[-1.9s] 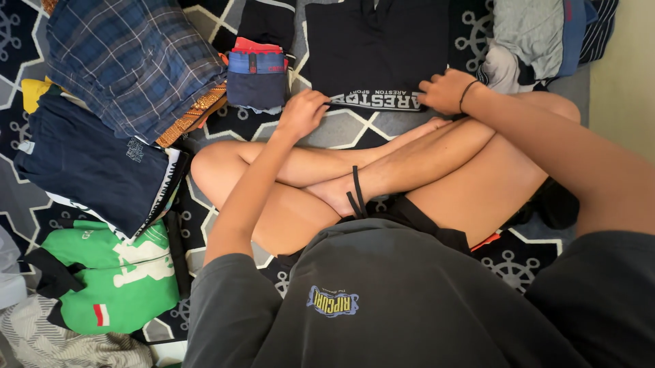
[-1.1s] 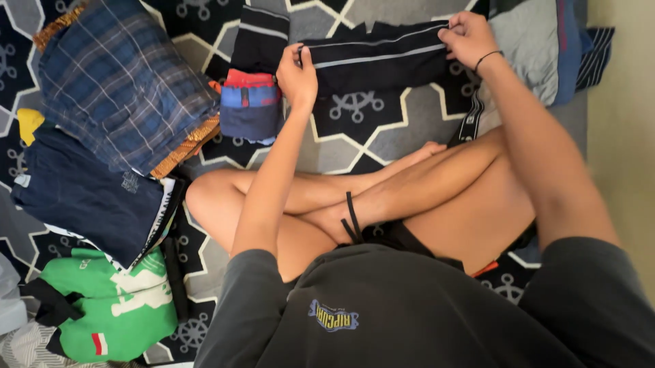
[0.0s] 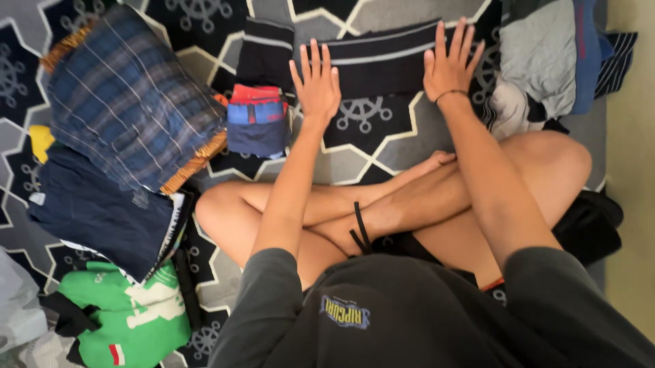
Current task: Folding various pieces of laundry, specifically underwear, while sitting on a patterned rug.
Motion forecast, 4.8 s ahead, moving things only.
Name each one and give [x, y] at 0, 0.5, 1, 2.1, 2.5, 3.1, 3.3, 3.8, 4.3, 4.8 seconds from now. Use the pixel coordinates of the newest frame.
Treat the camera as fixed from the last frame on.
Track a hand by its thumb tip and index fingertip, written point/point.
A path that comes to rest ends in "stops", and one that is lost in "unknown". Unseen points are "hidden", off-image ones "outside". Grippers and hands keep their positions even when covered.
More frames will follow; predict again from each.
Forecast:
black underwear with grey-striped waistband: [379, 63] [389, 53] [400, 52] [367, 72] [378, 73] [395, 75] [378, 106] [347, 105] [343, 99] [351, 103]
left hand: [335, 67]/[324, 43] [401, 46]/[400, 9] [376, 53]/[409, 7] [354, 63]/[376, 39] [353, 62]/[350, 30] [371, 60]/[359, 45] [357, 135]/[358, 118] [329, 89]/[321, 91] [319, 83]/[307, 81] [331, 104]/[313, 88]
right hand: [427, 52]/[444, 20] [401, 73]/[400, 80] [395, 71]/[400, 77] [364, 89]/[393, 55] [392, 71]/[394, 61] [405, 63]/[409, 48] [396, 119]/[392, 107] [365, 89]/[368, 73] [364, 84]/[369, 63] [369, 91]/[377, 64]

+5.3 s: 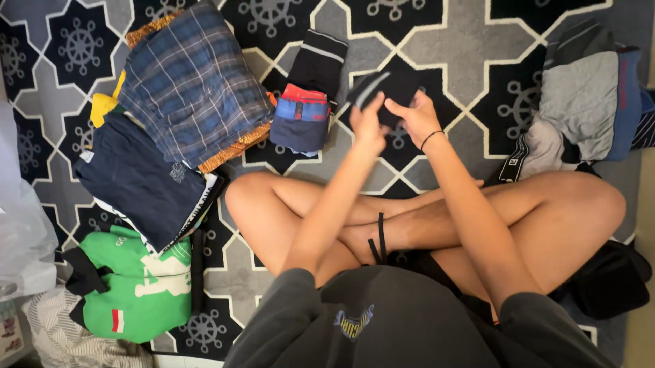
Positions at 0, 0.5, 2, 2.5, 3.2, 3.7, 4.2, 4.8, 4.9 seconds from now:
black underwear with grey-striped waistband: [385, 90] [309, 53] stops
light grey briefs with blue waistband: [587, 102] [587, 102] outside outside [536, 131] [451, 49] [410, 96] stops
black briefs with blue Celcius waistband: hidden hidden hidden outside [621, 116] stops
left hand: [380, 92]/[375, 89] [301, 53]/[308, 41] [638, 77]/outside outside [571, 113]/[591, 63] [367, 67]/[376, 54] [354, 145]/[359, 136] [381, 151]/[383, 129] [373, 144]/[377, 132]
right hand: [390, 98]/[392, 88] [394, 87]/[400, 78] outside outside [607, 104]/[644, 65] [540, 64]/[548, 61] [478, 137]/[474, 130] [457, 152]/[457, 118] [464, 138]/[462, 120]

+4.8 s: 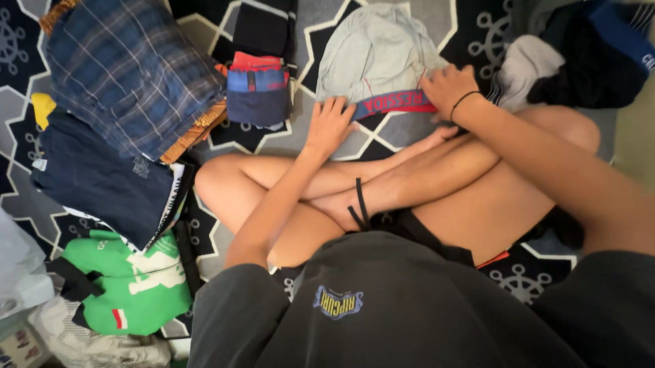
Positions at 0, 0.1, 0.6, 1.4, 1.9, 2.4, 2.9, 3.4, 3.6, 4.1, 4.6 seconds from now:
light grey briefs with blue waistband: [377, 61] [376, 61] [384, 47] [391, 40] [378, 47] [378, 34] [362, 64] [354, 99] [337, 107] [258, 100] [256, 1]
left hand: [355, 129]/[355, 105] [346, 122]/[349, 109] [327, 35]/[333, 30] [383, 36]/[382, 12] [398, 45]/[395, 26] [351, 27]/[329, 24] [351, 71]/[354, 55] [340, 101]/[339, 85] [332, 104]/[332, 94] [247, 106]/[235, 93] outside
right hand: [433, 121]/[430, 85] [439, 105]/[434, 87] [444, 20]/[450, 7] [423, 40]/[437, 11] [385, 49]/[432, 10] [396, 38]/[394, 17] [380, 62]/[375, 43] [355, 87]/[347, 71] [331, 98]/[326, 66] [263, 108]/[269, 81] outside

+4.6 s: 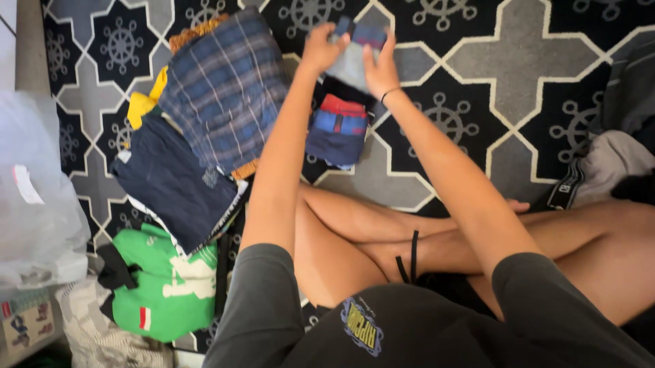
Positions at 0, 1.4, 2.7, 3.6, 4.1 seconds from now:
light grey briefs with blue waistband: [354, 56] [351, 90] stops
black briefs with blue Celcius waistband: hidden outside outside [516, 235] [459, 173]
left hand: [348, 40]/[335, 30] [557, 151]/[577, 115] [647, 260]/outside [393, 123]/[388, 122] [394, 123]/[392, 120]
right hand: [364, 52]/[386, 27] [646, 188]/outside [565, 239]/[564, 221] outside [545, 143]/[551, 132]

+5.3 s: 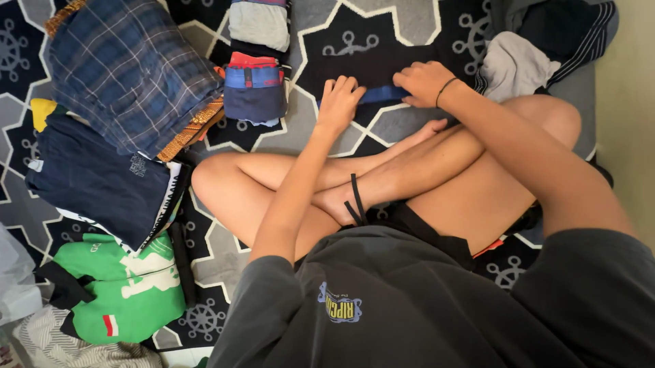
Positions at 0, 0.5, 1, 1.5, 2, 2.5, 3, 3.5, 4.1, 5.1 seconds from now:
black briefs with blue Celcius waistband: [375, 78] [396, 67] [406, 68] [381, 63] [376, 67] [368, 89] [362, 87] [370, 85] [381, 77] [386, 82]
left hand: [358, 105]/[364, 89] [391, 63]/[399, 41] [409, 61]/[412, 52] [391, 48]/[397, 40] [341, 72]/[330, 70] [361, 90]/[361, 78] [349, 86]/[341, 73] [346, 87]/[339, 81] [363, 68]/[353, 62] [370, 70]/[353, 64]
right hand: [405, 102]/[402, 83] [407, 86]/[425, 57] [390, 91]/[440, 56] [382, 73]/[395, 48] [388, 65]/[384, 48] [372, 77]/[366, 71] [369, 84]/[374, 60] [391, 56]/[389, 61] [388, 71]/[397, 53] [398, 65]/[404, 68]

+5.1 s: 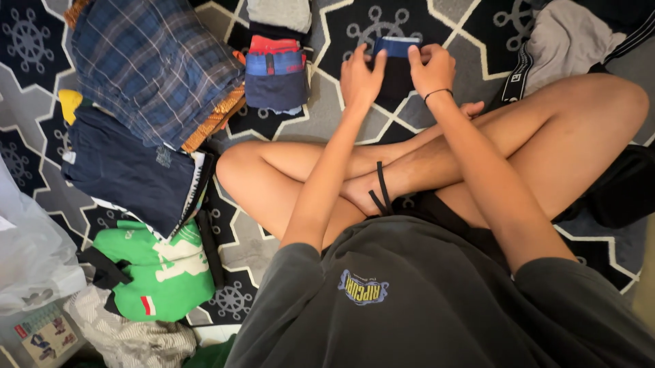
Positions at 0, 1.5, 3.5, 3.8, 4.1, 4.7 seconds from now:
black briefs with blue Celcius waistband: [395, 70] outside outside stops
dark grey underwear with striped waistband: hidden hidden outside [545, 28] outside [476, 35]
left hand: [384, 53]/[367, 46] outside [425, 4]/outside outside outside [484, 16]/outside
right hand: [416, 46]/[423, 49] [409, 10]/[411, 11] outside outside outside outside

